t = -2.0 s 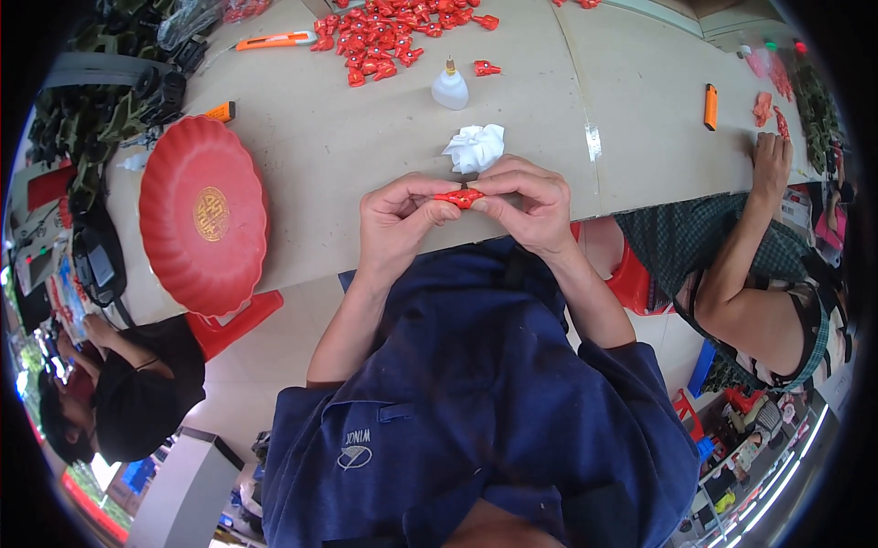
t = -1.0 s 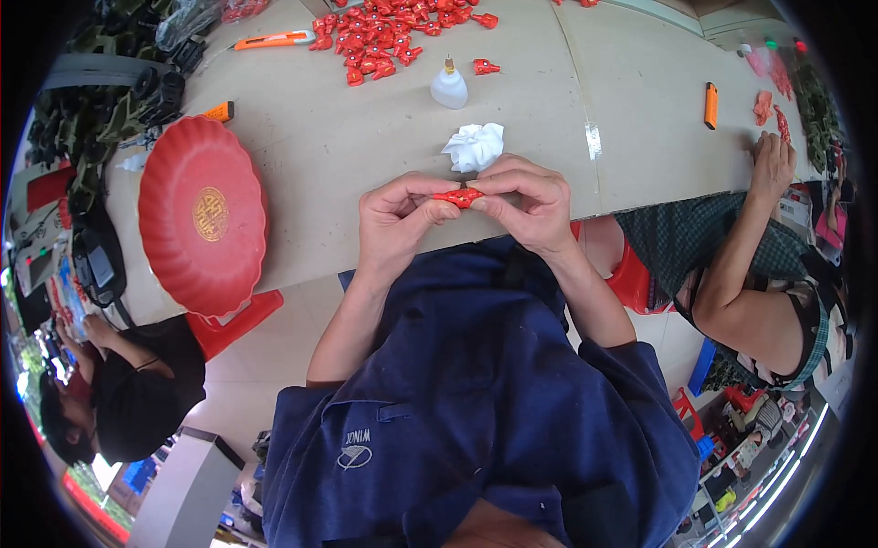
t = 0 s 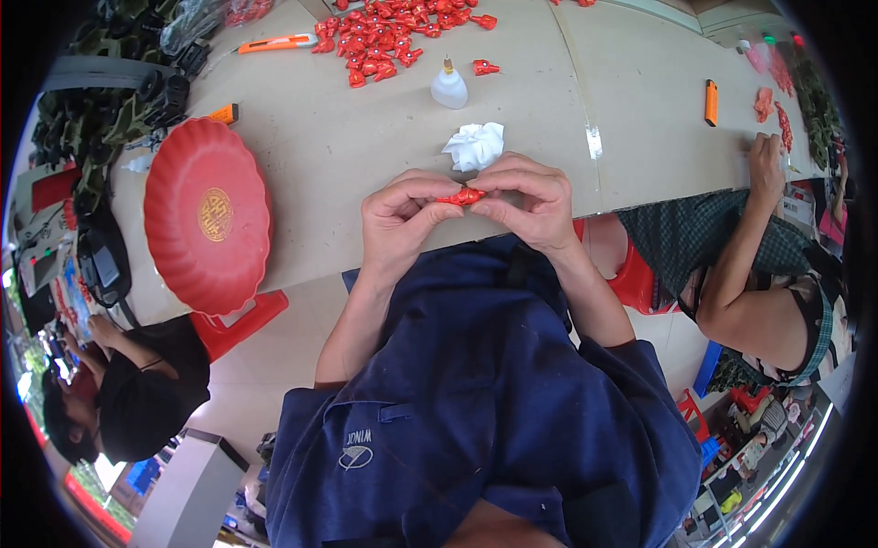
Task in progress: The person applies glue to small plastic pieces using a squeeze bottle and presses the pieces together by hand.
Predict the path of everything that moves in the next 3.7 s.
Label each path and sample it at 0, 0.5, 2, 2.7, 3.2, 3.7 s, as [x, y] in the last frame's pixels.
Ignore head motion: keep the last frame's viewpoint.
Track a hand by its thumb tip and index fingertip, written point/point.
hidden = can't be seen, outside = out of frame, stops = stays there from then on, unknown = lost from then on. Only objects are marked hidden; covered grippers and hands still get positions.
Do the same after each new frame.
small red plastic figure: [464, 197] [464, 197] [464, 194] [462, 195] [482, 196] [469, 207]
left hand: [456, 208]/[453, 190] [455, 208]/[455, 193] [454, 206]/[453, 188] [457, 211]/[455, 184] [462, 207]/[471, 188] [461, 216]/[472, 174]
right hand: [475, 207]/[474, 186] [476, 203]/[473, 185] [477, 202]/[474, 184] [476, 197]/[471, 184] [496, 197]/[491, 181] [483, 207]/[475, 190]

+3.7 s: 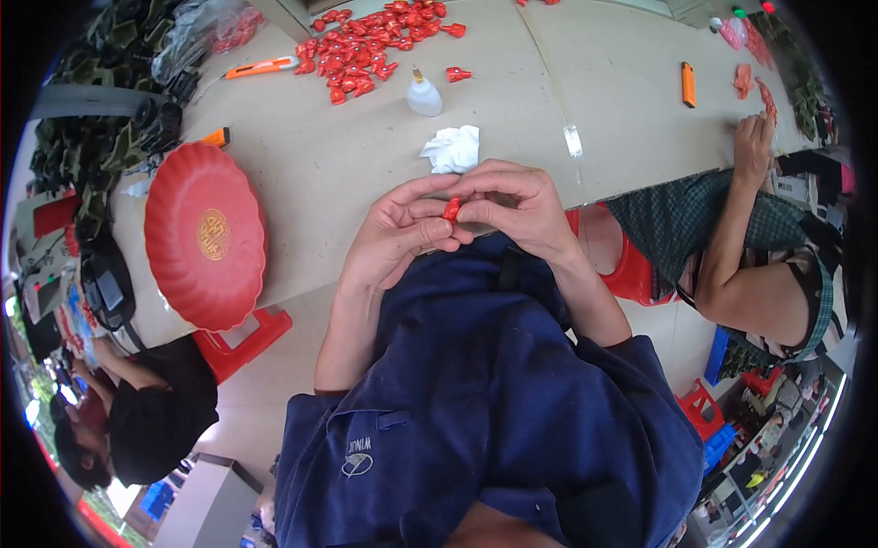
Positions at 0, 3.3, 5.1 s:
small red plastic figure: [451, 211] hidden [413, 193]
glue squeeze bottle: [424, 96] [489, 204] [513, 184]
right hand: [465, 210]/[456, 193] [476, 223]/[473, 184] [491, 209]/[495, 164]

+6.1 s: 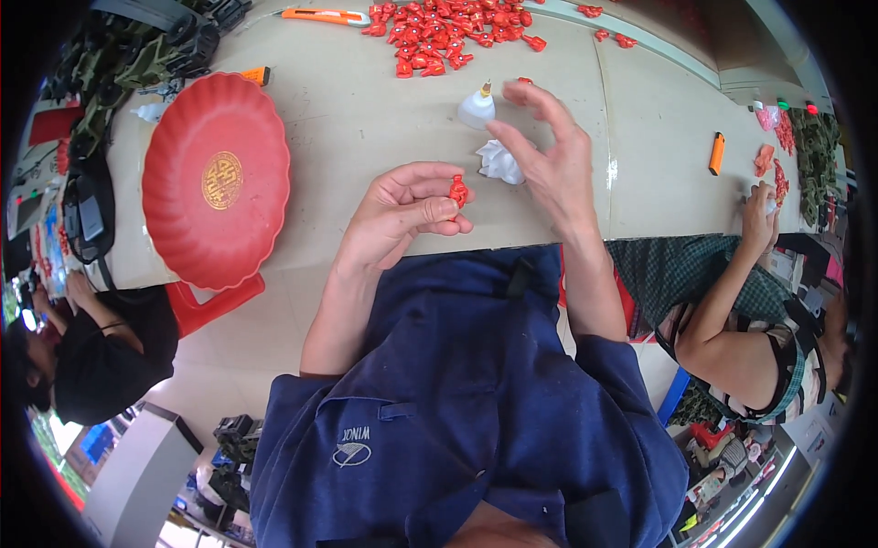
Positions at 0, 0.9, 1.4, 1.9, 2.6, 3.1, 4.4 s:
small red plastic figure: [458, 192] [453, 190] [476, 216] [478, 206] stops
crumpled white tissue: [499, 162] [516, 175] [525, 162] stops
left hand: [449, 202]/[458, 170] [443, 201]/[454, 166] [467, 222]/[480, 179] [468, 208]/[475, 190] [467, 207]/[476, 195] [467, 208]/[474, 194] [457, 202]/[464, 193]
right hand: [496, 127]/[510, 95] [533, 184]/[527, 163] [492, 212]/[484, 196] [498, 212]/[494, 197] stops

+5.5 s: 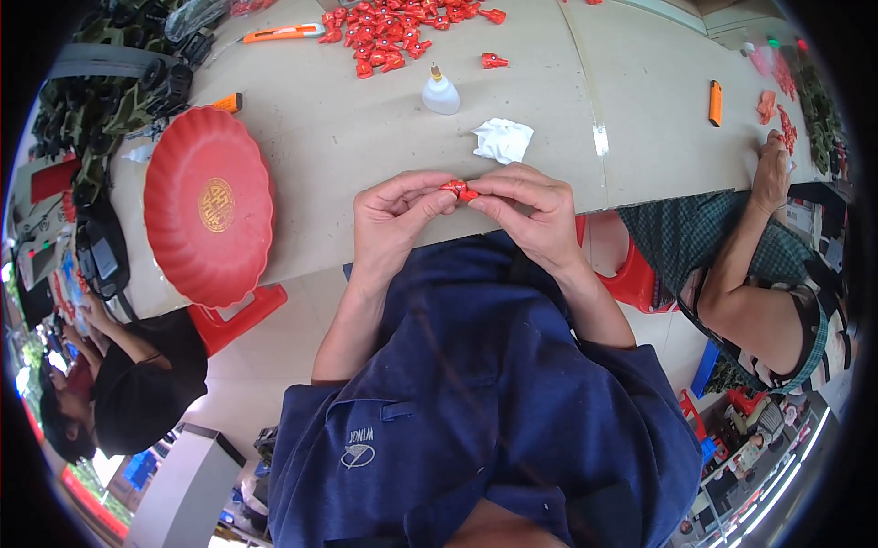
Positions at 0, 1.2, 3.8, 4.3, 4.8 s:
small red plastic figure: [460, 190] [451, 188] hidden [435, 167] [435, 167]
glue squeeze bottle: [440, 95] [440, 95] [521, 193] stops
right hand: [477, 202]/[472, 185] [472, 182]/[461, 174] [499, 207]/[506, 168] stops

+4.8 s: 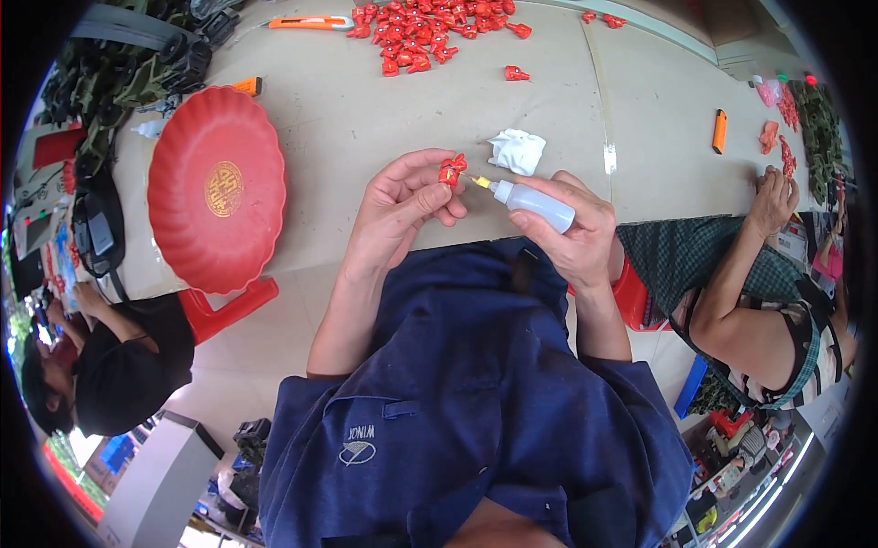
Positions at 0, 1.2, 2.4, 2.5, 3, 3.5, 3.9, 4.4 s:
glue squeeze bottle: [535, 205] [476, 95] stops
crumpled white tissue: [516, 151] [513, 160] [491, 195] [492, 193] [493, 193] [492, 192] [507, 174] [524, 173]
left hand: [444, 187]/[452, 154] [452, 189]/[457, 154] [459, 198]/[466, 164] [461, 196]/[468, 163] [459, 197]/[466, 164] [460, 196]/[467, 163] [458, 193]/[462, 161] [453, 193]/[458, 160]
right hand: [512, 216]/[523, 179] [507, 165]/[509, 143] [478, 170]/[472, 175] [478, 171]/[473, 171] [479, 169]/[472, 172] [480, 168]/[474, 173] [508, 167]/[510, 151] [517, 175]/[523, 162]

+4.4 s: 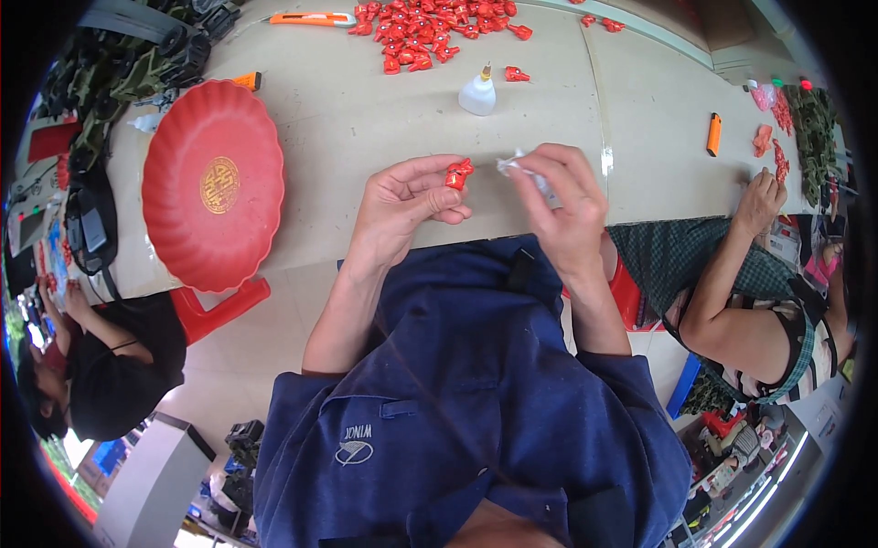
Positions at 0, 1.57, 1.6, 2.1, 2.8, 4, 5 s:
small red plastic figure: [458, 174] [472, 185] [472, 185] [472, 185] [473, 195] hidden hidden
glue squeeze bottle: [477, 95] [477, 95] [477, 95] [477, 95] [477, 95] [477, 95] [555, 156]
left hand: [453, 191]/[458, 159] [458, 190]/[463, 175] [458, 190]/[463, 175] [458, 193]/[463, 175] [459, 203]/[462, 182] [418, 116]/[420, 107] [471, 138]/[474, 116]
right hand: [517, 174]/[523, 161] [491, 192]/[491, 184] [491, 192]/[491, 184] [492, 192]/[492, 184] [492, 197]/[487, 179] [581, 64]/[580, 41] [529, 165]/[545, 129]

